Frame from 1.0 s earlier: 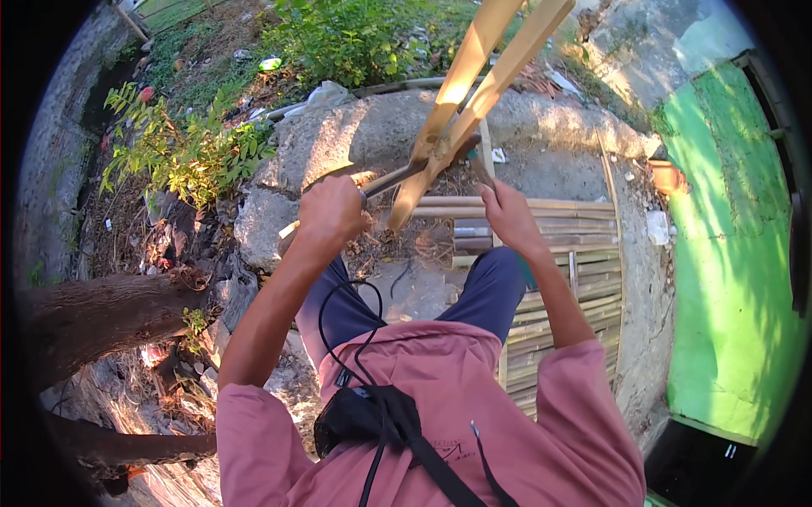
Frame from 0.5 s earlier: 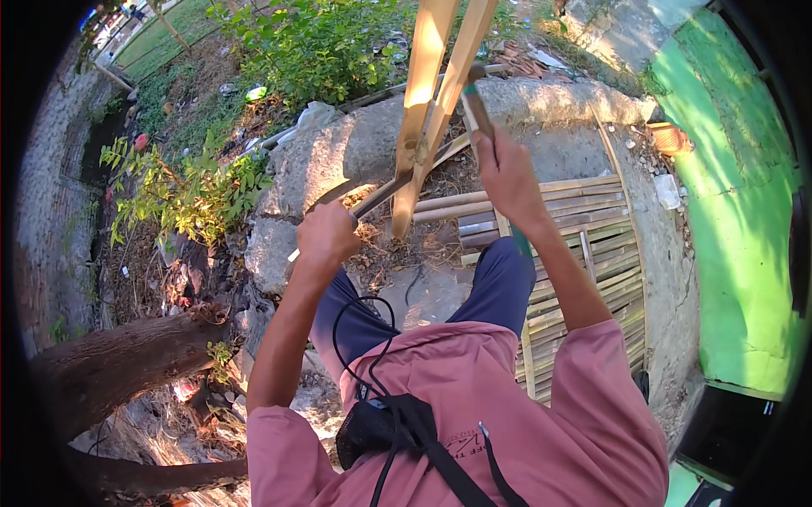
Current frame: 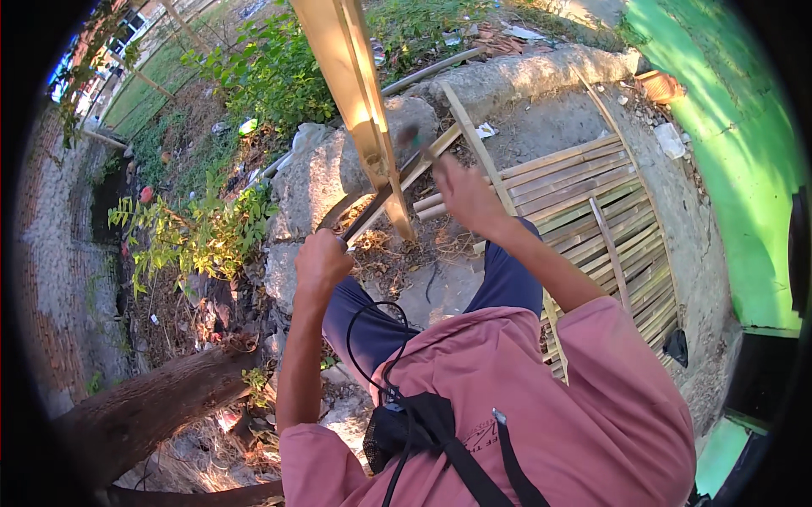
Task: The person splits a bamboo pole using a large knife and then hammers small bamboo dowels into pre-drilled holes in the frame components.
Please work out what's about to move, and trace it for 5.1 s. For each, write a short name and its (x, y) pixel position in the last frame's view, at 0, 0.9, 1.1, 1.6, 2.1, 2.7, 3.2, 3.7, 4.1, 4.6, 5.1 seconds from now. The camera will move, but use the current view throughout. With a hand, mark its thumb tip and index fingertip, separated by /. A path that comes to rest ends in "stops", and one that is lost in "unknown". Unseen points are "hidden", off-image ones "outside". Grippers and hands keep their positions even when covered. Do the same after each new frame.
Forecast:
hammer with teal handle: (428, 155) (421, 185) (420, 148) (415, 196) (422, 191) (451, 148) (411, 44) (396, 62) (411, 60) (447, 60) (470, 73)
large knife: (364, 217) (362, 228) (357, 229) (365, 229) (362, 231) (360, 227) (381, 244) (351, 288) stops
split bamboo strip: (343, 82) (317, 97) (309, 102) (315, 107) (308, 120) (318, 101) (348, 94) (343, 118) (360, 140) (366, 128) (363, 129)
split bamboo strip with pointed end: (373, 95) (331, 110) (324, 111) (315, 121) (302, 131) (341, 107) (385, 100) (377, 122) (387, 129) (413, 123) (426, 140)
left hand: (339, 254)/(331, 247) (337, 264)/(333, 255) (334, 269)/(327, 263) (342, 266)/(336, 257) (338, 263)/(333, 258) (344, 262)/(338, 260) (393, 268)/(368, 259) outside outside outside outside
right hand: (437, 173)/(444, 176) (427, 189)/(435, 185) (416, 163)/(425, 162) (424, 206)/(430, 205) (429, 197)/(436, 195) (420, 157)/(432, 163) (360, 47)/(379, 40) (350, 61)/(356, 54) (367, 60)/(368, 43) (404, 64)/(409, 56) (421, 79)/(428, 70)

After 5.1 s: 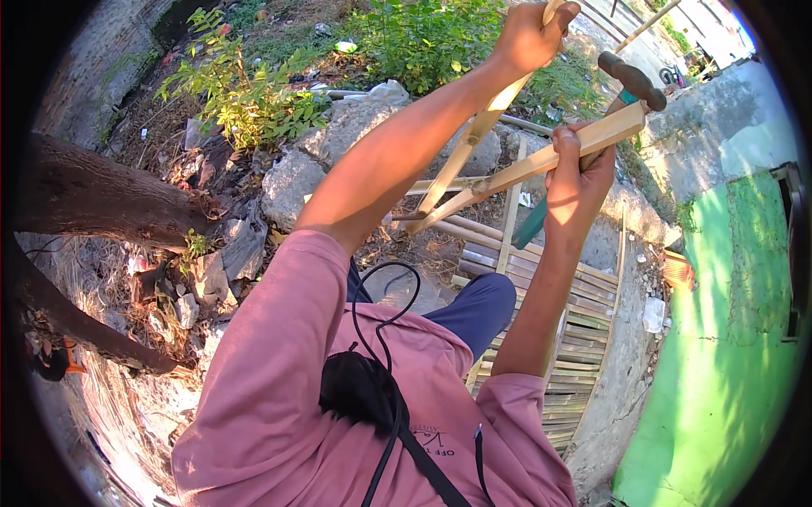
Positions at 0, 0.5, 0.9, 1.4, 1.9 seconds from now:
hammer with teal handle: (594, 150) (623, 172) (638, 228) (665, 243) (645, 503)
split bamboo strip: (483, 120) (473, 123) (417, 173) (391, 100) (387, 94)
split bamboo strip with pointed end: (530, 165) (532, 201) (536, 244) (563, 252) (635, 390)
left hand: (579, 9)/(558, 37) outside/(548, 33) outside outside outside
right hand: (564, 126)/(570, 124) (587, 168)/(590, 170) (603, 225)/(614, 223) (642, 235)/(650, 235) unknown

